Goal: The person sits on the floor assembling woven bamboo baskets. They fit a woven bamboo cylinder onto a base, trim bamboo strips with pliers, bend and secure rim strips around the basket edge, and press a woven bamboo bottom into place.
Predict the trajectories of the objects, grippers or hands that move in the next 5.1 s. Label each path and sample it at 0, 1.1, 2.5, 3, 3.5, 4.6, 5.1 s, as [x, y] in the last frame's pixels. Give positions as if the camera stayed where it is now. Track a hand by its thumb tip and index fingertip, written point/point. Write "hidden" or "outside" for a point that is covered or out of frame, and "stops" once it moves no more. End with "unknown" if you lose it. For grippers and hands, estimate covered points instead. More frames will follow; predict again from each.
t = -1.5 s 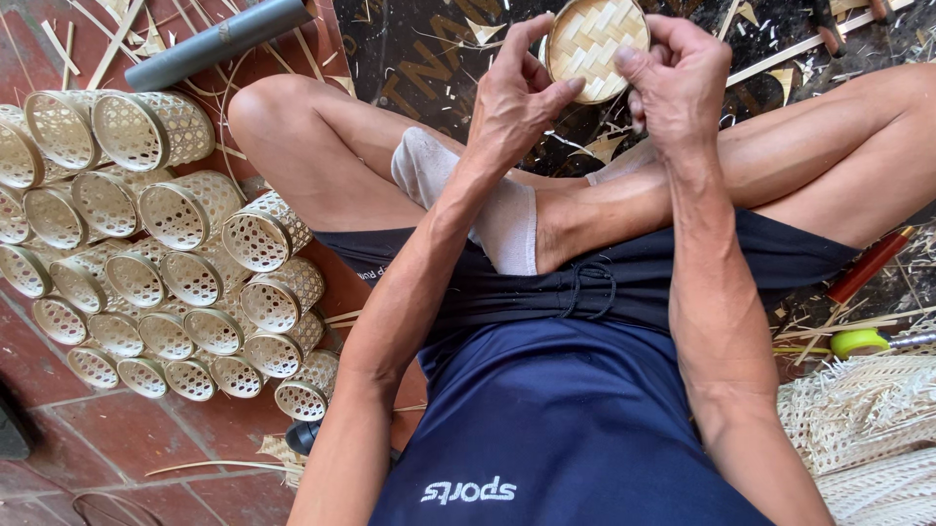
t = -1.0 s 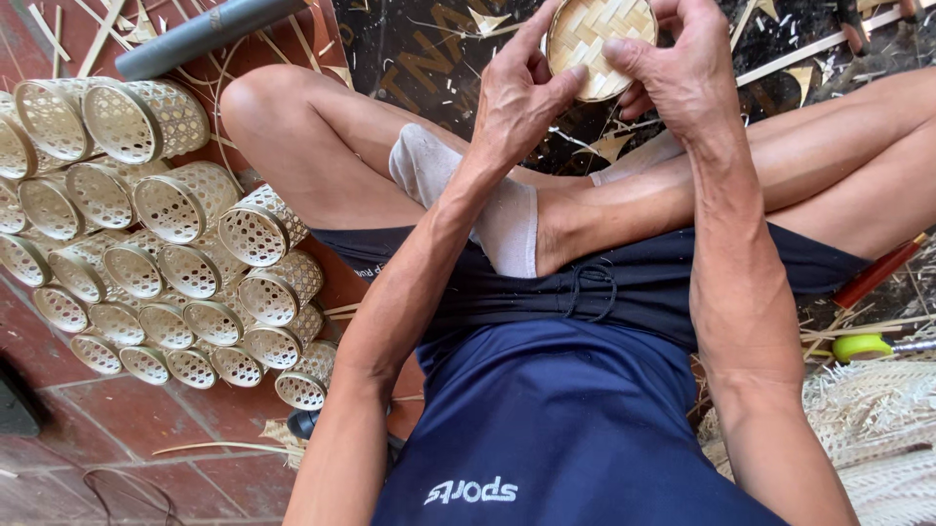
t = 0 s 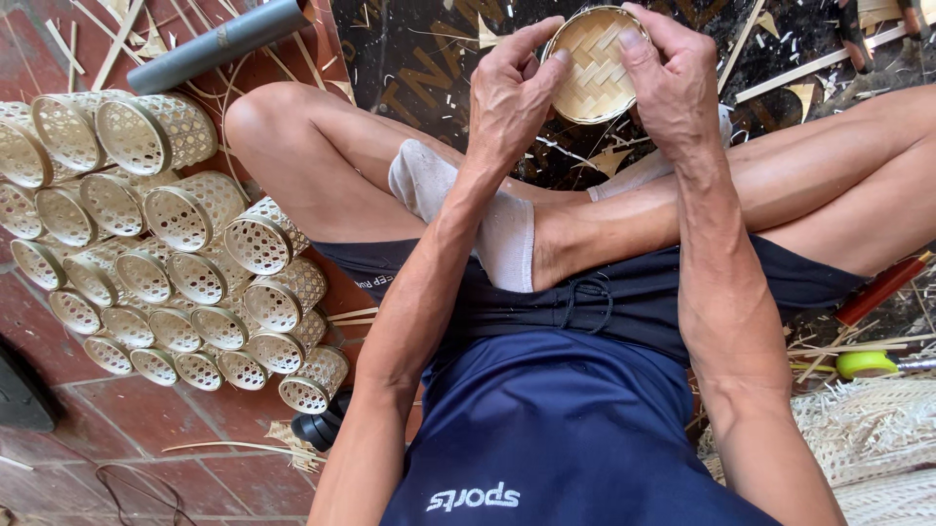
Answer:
small woven bamboo basket: [595, 66] [592, 53] [604, 24] [597, 36] stops
grey plastic pipe: [216, 47] [216, 47] [216, 47] [215, 14] [451, 50] [586, 212] [594, 273]
thin bamboo rim strip: hidden hidden hidden hidden [891, 27] [730, 323] [660, 307]
left hand: [562, 54]/[553, 17] [540, 56]/[539, 16] [546, 50]/[530, 14] [226, 14]/outside [442, 70]/[454, 3] [554, 207]/[596, 234] [542, 281]/[601, 304]
right hand: [622, 33]/[615, 4] [661, 54]/[656, 41] outside outside [792, 25]/[775, 57] [820, 372]/[803, 348] [825, 253]/[793, 256]

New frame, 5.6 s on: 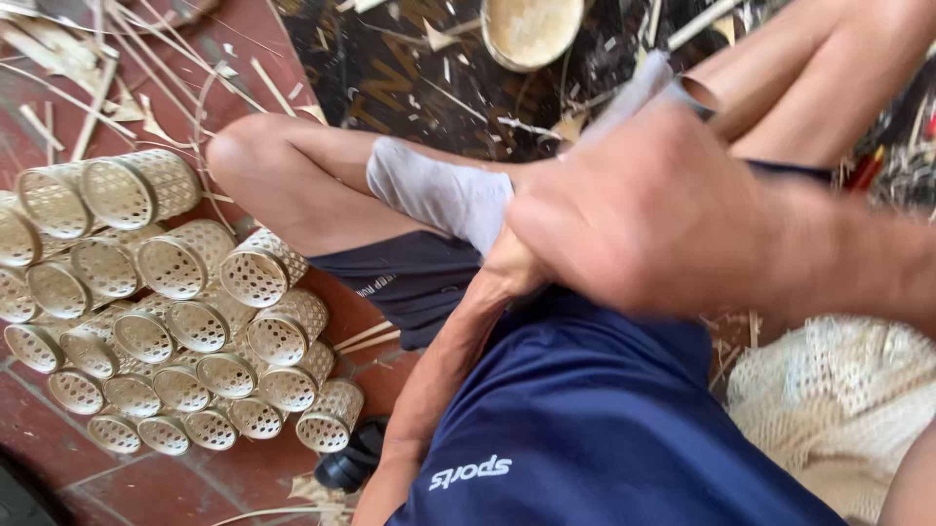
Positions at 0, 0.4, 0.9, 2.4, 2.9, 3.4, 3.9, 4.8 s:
grey plastic pipe: [684, 102] [583, 180] [531, 219] [480, 197] outside [273, 58] stops
thin bamboo rim strip: [635, 224] [623, 210] [573, 191] [503, 128] outside [535, 114] [434, 92] [495, 119]
left hand: [584, 210]/[613, 202] [532, 195]/[584, 218] [587, 234]/[552, 183] [462, 216]/[455, 182] [254, 16]/[210, 9] [511, 153]/[505, 135] [530, 226]/[521, 210] [456, 217]/[466, 211]
right hand: [511, 254]/[547, 209] [719, 211]/[683, 211] [599, 200]/[577, 171] [586, 173]/[585, 157] [648, 39]/[617, 55] [520, 147]/[504, 186] outside outside

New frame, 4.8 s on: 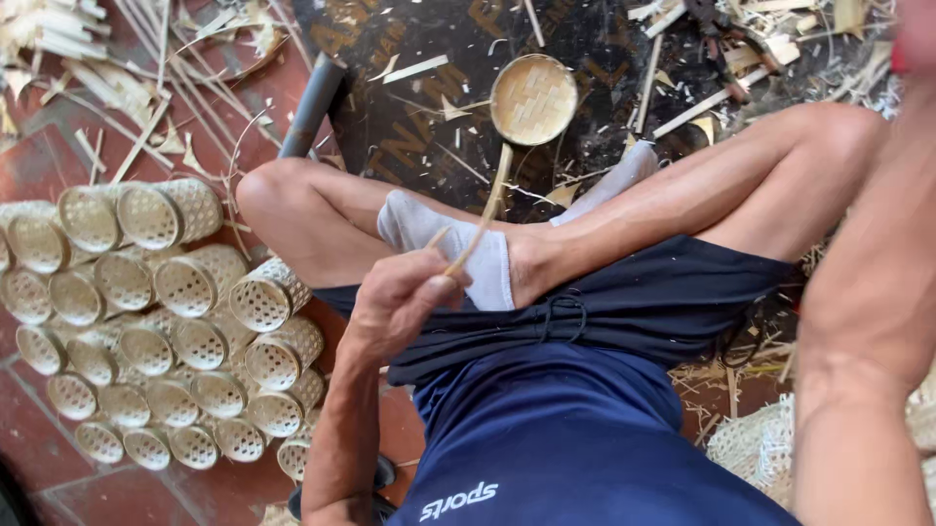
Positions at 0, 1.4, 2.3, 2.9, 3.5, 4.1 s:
thin bamboo rim strip: [494, 197] [381, 199] [365, 205] [380, 154] [393, 170] [410, 186]
dark-handled pliers: [724, 41] [559, 239] [565, 279] [587, 206] [536, 253] [543, 271]
left hand: [452, 277]/[462, 272] [476, 256]/[470, 226] [464, 281]/[451, 240] [396, 228]/[393, 213] [469, 261]/[462, 235] [489, 288]/[470, 272]
right hand: [575, 107]/[571, 114] [555, 246]/[546, 203] [551, 283]/[539, 249] [578, 235]/[566, 192] [527, 277]/[521, 246] [531, 308]/[531, 296]

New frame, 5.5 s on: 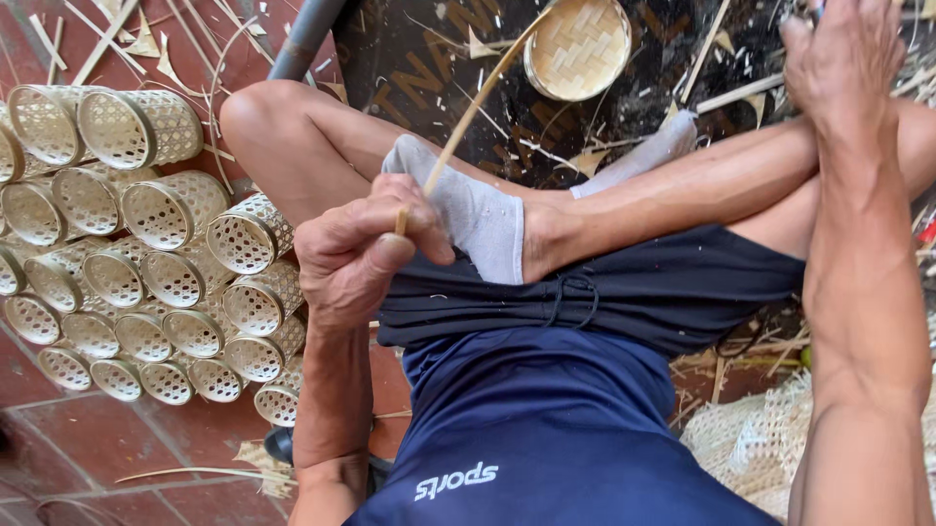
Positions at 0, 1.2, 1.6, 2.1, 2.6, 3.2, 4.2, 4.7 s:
thin bamboo rim strip: [471, 111] [695, 149] [638, 120] [614, 100] [588, 23] stops
left hand: [396, 253]/[421, 226] [541, 94]/[546, 86] [528, 123]/[538, 65] [518, 161]/[533, 143] [555, 131]/[580, 103] [561, 135]/[577, 117] [545, 131]/[560, 109] [547, 130]/[551, 117]
right hand: [802, 40]/[826, 3] [812, 247]/[785, 223] [693, 250]/[690, 224] [692, 217]/[686, 190] [595, 150]/[598, 130] [591, 158]/[601, 137] [571, 128]/[583, 116] [569, 118]/[575, 114]

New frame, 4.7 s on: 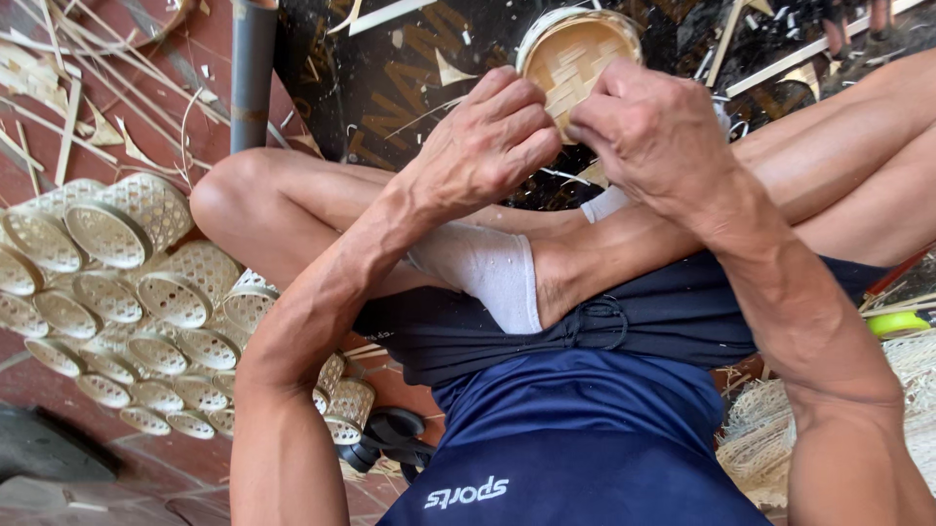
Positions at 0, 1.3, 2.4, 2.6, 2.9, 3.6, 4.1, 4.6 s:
small woven bamboo basket: [579, 66] [577, 73] [571, 71] [579, 65] [565, 96] [556, 107] stops
thin bamboo rim strip: [582, 18] [576, 26] [565, 13] [582, 22] [561, 44] [556, 61] [506, 94] [506, 85]
left hand: [544, 154]/[546, 143] [534, 165]/[549, 140] [556, 161]/[580, 130] [553, 166]/[576, 134] [545, 184]/[560, 159] [524, 199]/[542, 156] stops
right hand: [569, 133]/[576, 126] [602, 135]/[609, 134] [590, 47]/[621, 8] [606, 130]/[617, 131] [590, 158]/[593, 143] [574, 167]/[580, 160] [572, 166]/[594, 165] [582, 165]/[586, 160]

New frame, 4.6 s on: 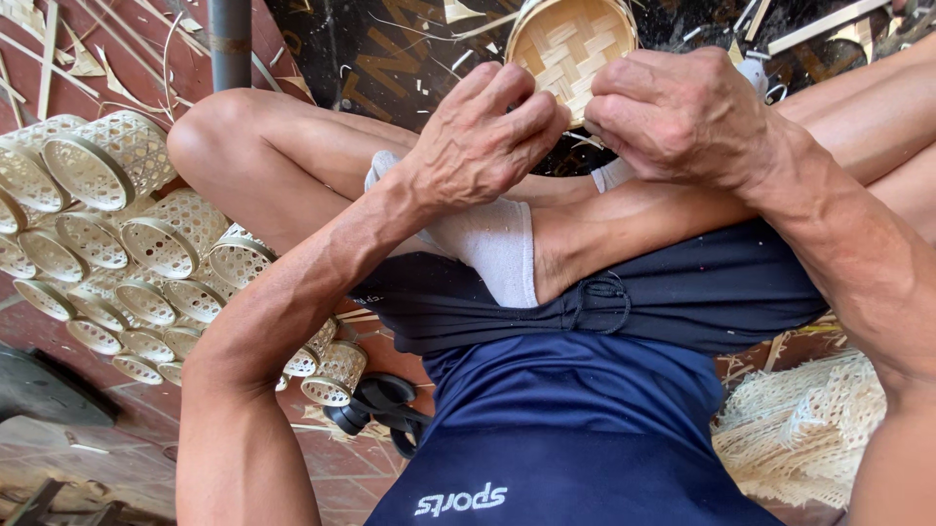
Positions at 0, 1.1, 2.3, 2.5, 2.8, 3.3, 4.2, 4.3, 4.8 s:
small woven bamboo basket: [572, 51] [570, 71] [564, 71] [561, 70] [562, 68] [567, 60] [562, 47] stops
thin bamboo rim strip: [521, 22] [512, 53] [518, 56] [518, 56] [525, 53] [523, 26] outside outside outside
left hand: [536, 154]/[551, 117] [522, 165]/[539, 136] [532, 158]/[559, 125] [538, 158]/[566, 126] [539, 174]/[552, 151] [542, 160]/[567, 129] [548, 155]/[577, 123] stops
right hand: [599, 123]/[604, 115] [607, 129]/[629, 130] [614, 128]/[636, 121] [607, 132]/[623, 122] [624, 138]/[629, 127] [616, 116]/[628, 92] [595, 110]/[603, 89] [596, 106]/[606, 94] [592, 101]/[602, 91]

